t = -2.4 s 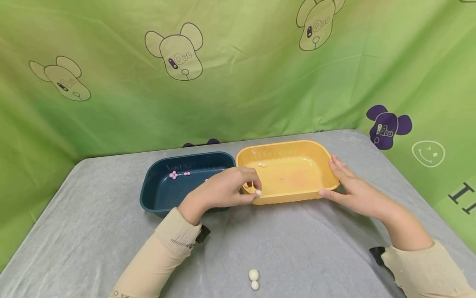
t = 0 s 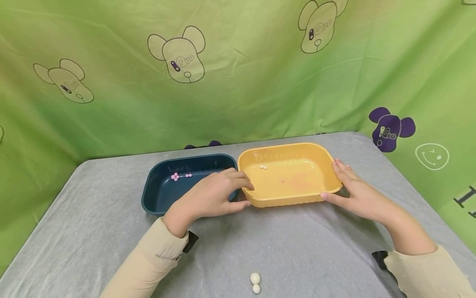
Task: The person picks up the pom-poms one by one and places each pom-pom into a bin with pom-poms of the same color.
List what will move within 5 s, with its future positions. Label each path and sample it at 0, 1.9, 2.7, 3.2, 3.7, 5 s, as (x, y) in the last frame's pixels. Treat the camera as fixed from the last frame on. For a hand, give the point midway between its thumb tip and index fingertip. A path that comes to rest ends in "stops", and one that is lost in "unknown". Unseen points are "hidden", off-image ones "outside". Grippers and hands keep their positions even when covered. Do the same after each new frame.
large white pom-pom: (255, 278) (255, 278) (255, 278) (255, 278) (252, 278) (245, 268)
left hand: (263, 198) (269, 253) (273, 276) (276, 283) (267, 285) (260, 272)

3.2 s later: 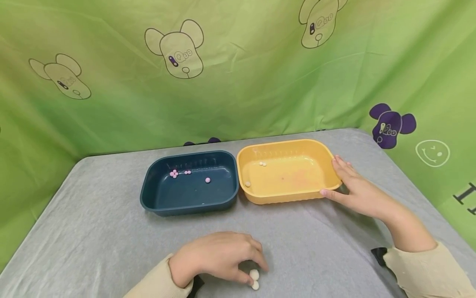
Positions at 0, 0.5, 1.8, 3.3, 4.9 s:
large white pom-pom: (254, 274) (251, 275) (244, 265) (241, 243) (251, 219)
left hand: (275, 280) (266, 282) (259, 270) (255, 245) (266, 220)

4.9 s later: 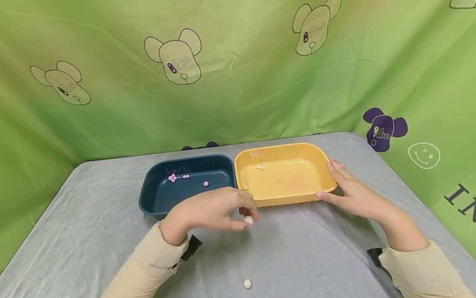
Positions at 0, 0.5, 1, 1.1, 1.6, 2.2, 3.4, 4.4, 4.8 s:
large white pom-pom: (248, 220) (246, 206) (245, 193) (245, 190) (250, 184) (254, 179) (273, 187) stops
left hand: (263, 222) (261, 208) (260, 195) (262, 192) (267, 186) (271, 180) (266, 180) (258, 187) (257, 195)

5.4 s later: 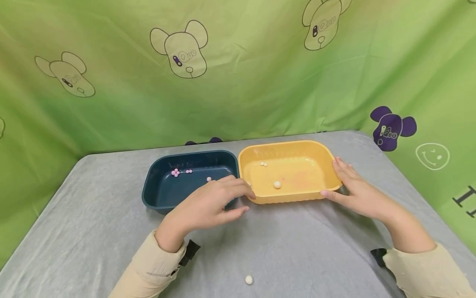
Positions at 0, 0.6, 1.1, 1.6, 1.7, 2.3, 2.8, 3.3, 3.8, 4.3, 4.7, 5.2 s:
medium white pom-pom: (249, 280) (249, 280) (249, 280) (249, 280) (249, 280) (249, 280) (249, 280) (250, 279) (251, 279) (251, 278) (252, 274) (246, 270)
left hand: (264, 204) (268, 226) (264, 242) (266, 260) (266, 263) (265, 276) (263, 279) (261, 278) (261, 278) (261, 278) (259, 274) (256, 269)

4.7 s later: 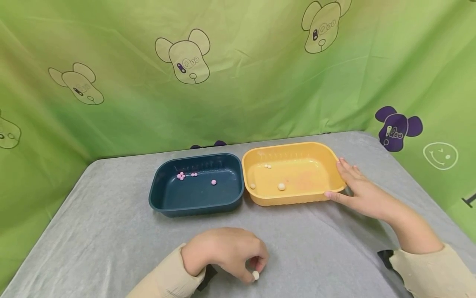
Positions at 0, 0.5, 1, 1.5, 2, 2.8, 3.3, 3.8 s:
medium white pom-pom: (256, 275) (250, 271) (246, 265) (241, 255) (246, 241) (252, 210) (256, 195) (260, 183)
left hand: (264, 275) (260, 270) (256, 266) (252, 255) (256, 241) (264, 212) (268, 197) (274, 184)

